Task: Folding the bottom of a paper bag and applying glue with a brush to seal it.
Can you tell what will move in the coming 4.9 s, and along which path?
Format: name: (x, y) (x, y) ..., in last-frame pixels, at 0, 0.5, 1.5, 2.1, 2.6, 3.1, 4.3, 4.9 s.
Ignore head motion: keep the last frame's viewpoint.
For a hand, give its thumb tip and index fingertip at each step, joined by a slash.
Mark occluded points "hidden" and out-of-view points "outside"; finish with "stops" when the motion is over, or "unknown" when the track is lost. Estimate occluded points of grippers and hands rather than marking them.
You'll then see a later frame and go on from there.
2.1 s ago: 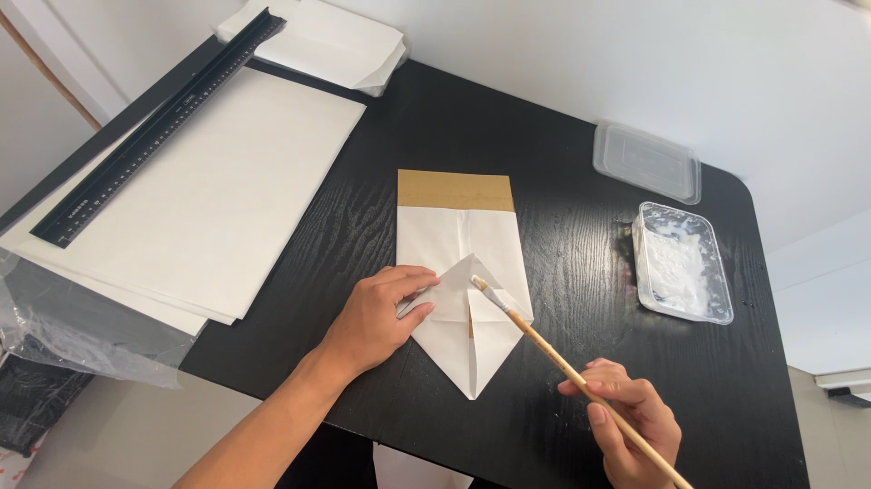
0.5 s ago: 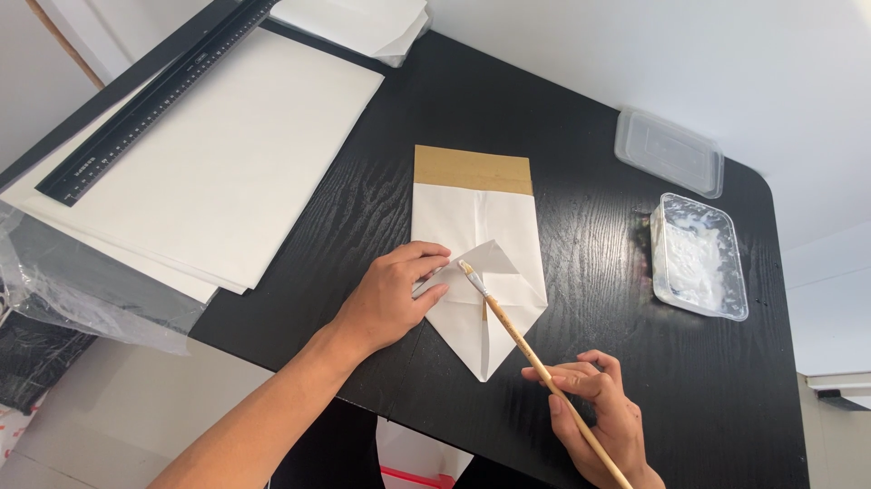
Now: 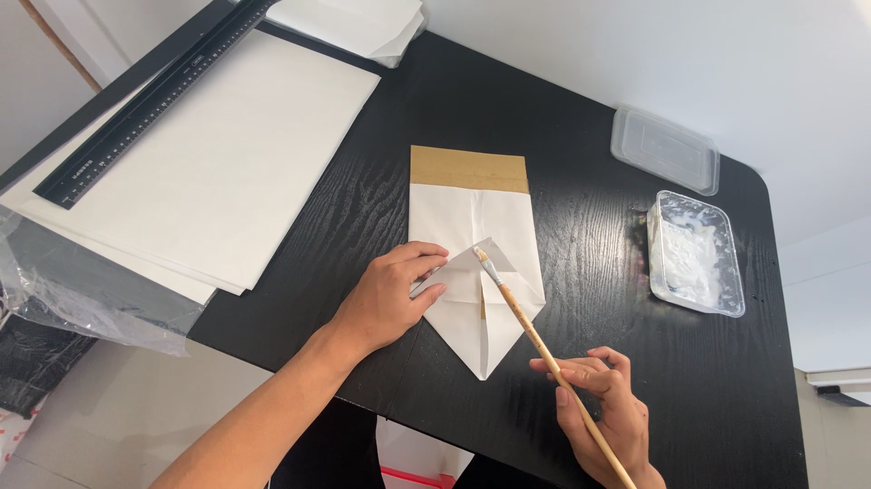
long wooden glue brush: (559, 376) (552, 379) (541, 386) (593, 366) (749, 276) (657, 265) (631, 259) (636, 262)
right hand: (564, 383)/(567, 383) (552, 390)/(555, 385) (541, 394)/(543, 392) (595, 383)/(591, 370) (746, 275)/(756, 272) (670, 264)/(662, 255) (634, 253)/(625, 251) (637, 256)/(629, 256)

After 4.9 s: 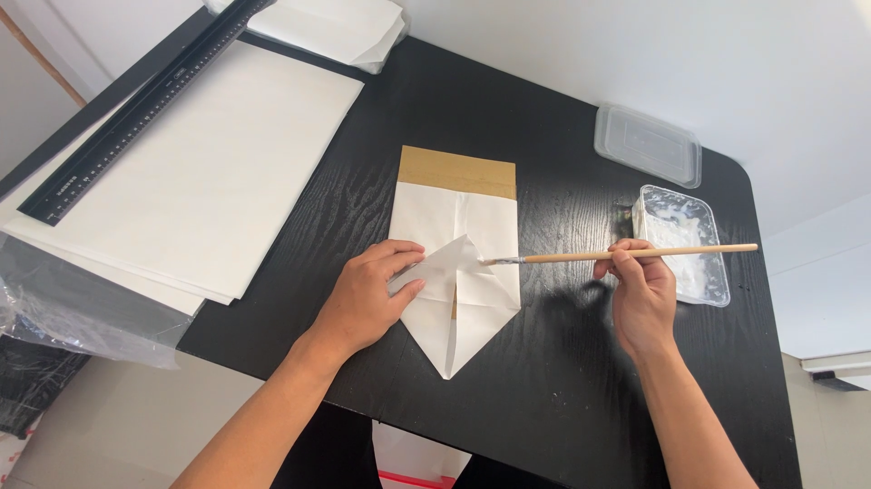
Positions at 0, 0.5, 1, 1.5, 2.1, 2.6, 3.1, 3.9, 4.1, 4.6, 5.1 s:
long wooden glue brush: (618, 254) (627, 252) (760, 271) (787, 289) (744, 274) (767, 279) (745, 285) (581, 362) (576, 366) (569, 368) (566, 368)
right hand: (618, 248)/(611, 248) (633, 248)/(625, 244) (767, 264)/(761, 265) (768, 264)/(761, 266) (726, 248)/(722, 257) (745, 256)/(737, 257) (726, 275)/(736, 267) (565, 353)/(572, 354) (559, 355)/(567, 359) (545, 350)/(555, 354) (543, 346)/(551, 349)

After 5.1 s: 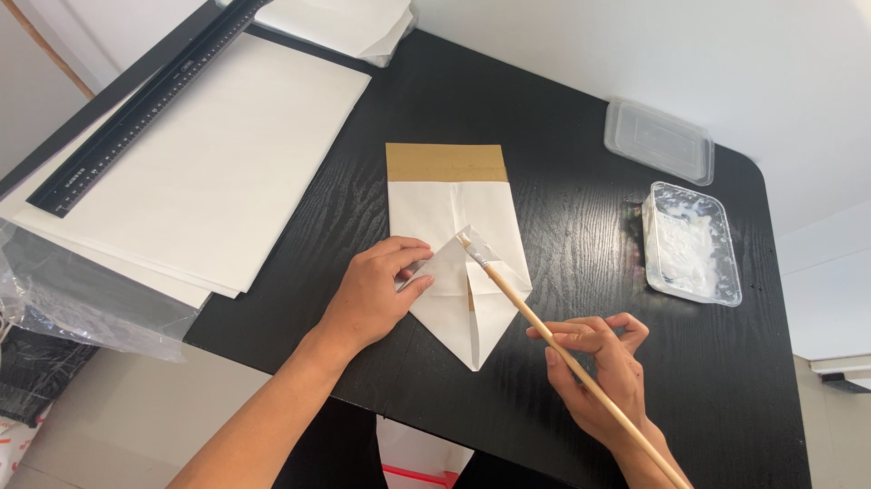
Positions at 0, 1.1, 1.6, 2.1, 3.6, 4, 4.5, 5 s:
long wooden glue brush: (576, 368) (556, 372) (560, 369) (594, 359) (648, 238) (660, 239) (657, 239) (653, 239)
right hand: (553, 345)/(561, 348) (532, 357)/(534, 362) (538, 352)/(546, 360) (568, 342)/(576, 344) (625, 238)/(614, 235) stops

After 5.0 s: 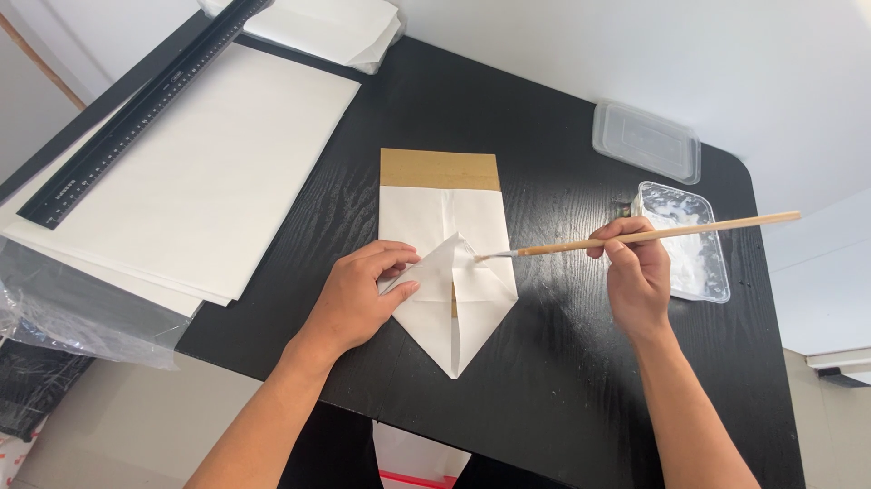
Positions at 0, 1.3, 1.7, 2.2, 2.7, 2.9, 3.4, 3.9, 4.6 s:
long wooden glue brush: (637, 236) (605, 206) (614, 212) (598, 219) (610, 216) stops
right hand: (611, 240)/(601, 237) (614, 201)/(601, 196) (615, 212)/(604, 205) (607, 216)/(599, 208) (599, 221)/(592, 214) (597, 221)/(592, 214) (596, 212)/(590, 209) stops

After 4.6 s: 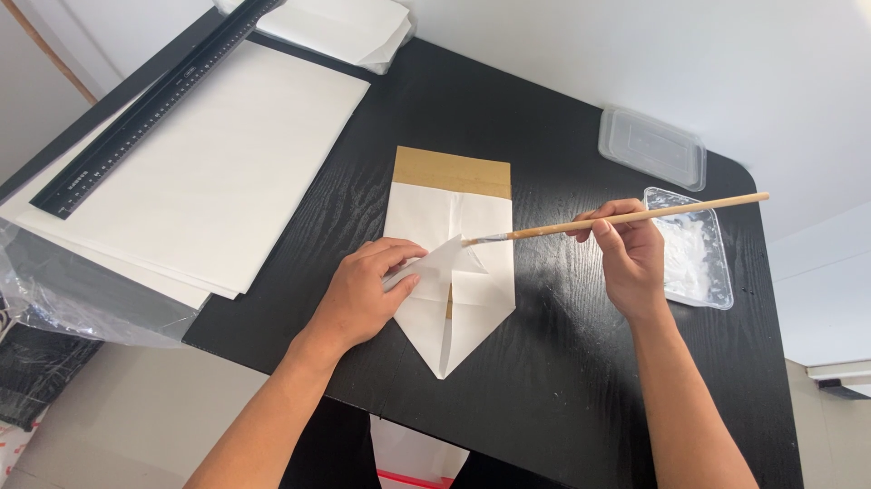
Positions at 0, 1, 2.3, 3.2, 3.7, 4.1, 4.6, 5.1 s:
long wooden glue brush: (615, 219) (618, 220) (603, 317) (595, 318) (591, 318) (595, 320) (592, 320) (652, 273)
right hand: (598, 218)/(595, 217) (600, 218)/(595, 217) (569, 303)/(581, 307) (559, 299)/(574, 308) (552, 301)/(565, 307) (557, 294)/(567, 306) (552, 299)/(562, 309) (630, 262)/(625, 255)

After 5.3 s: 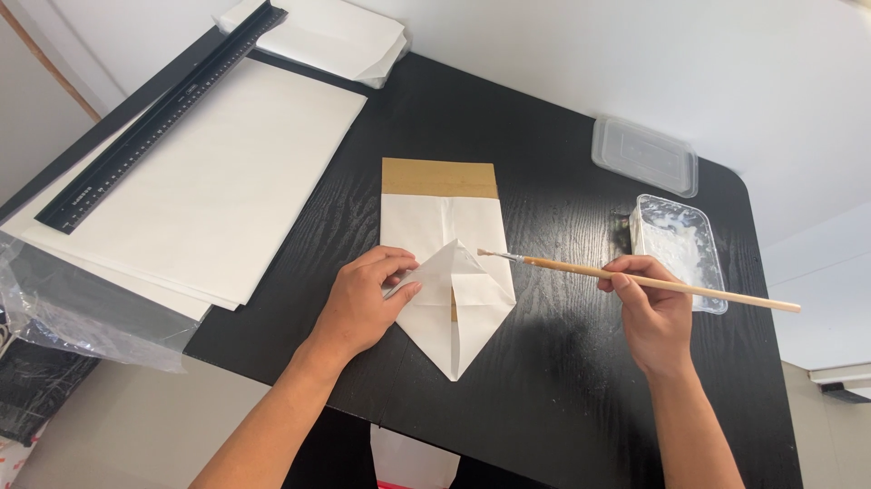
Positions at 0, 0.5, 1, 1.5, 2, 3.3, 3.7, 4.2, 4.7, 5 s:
long wooden glue brush: (638, 280) (622, 279) (622, 277) (616, 274) (757, 287) (740, 340) stops
right hand: (614, 271)/(607, 268) (597, 273)/(590, 269) (599, 270)/(591, 266) (597, 268)/(589, 261) (740, 268)/(730, 263) unknown

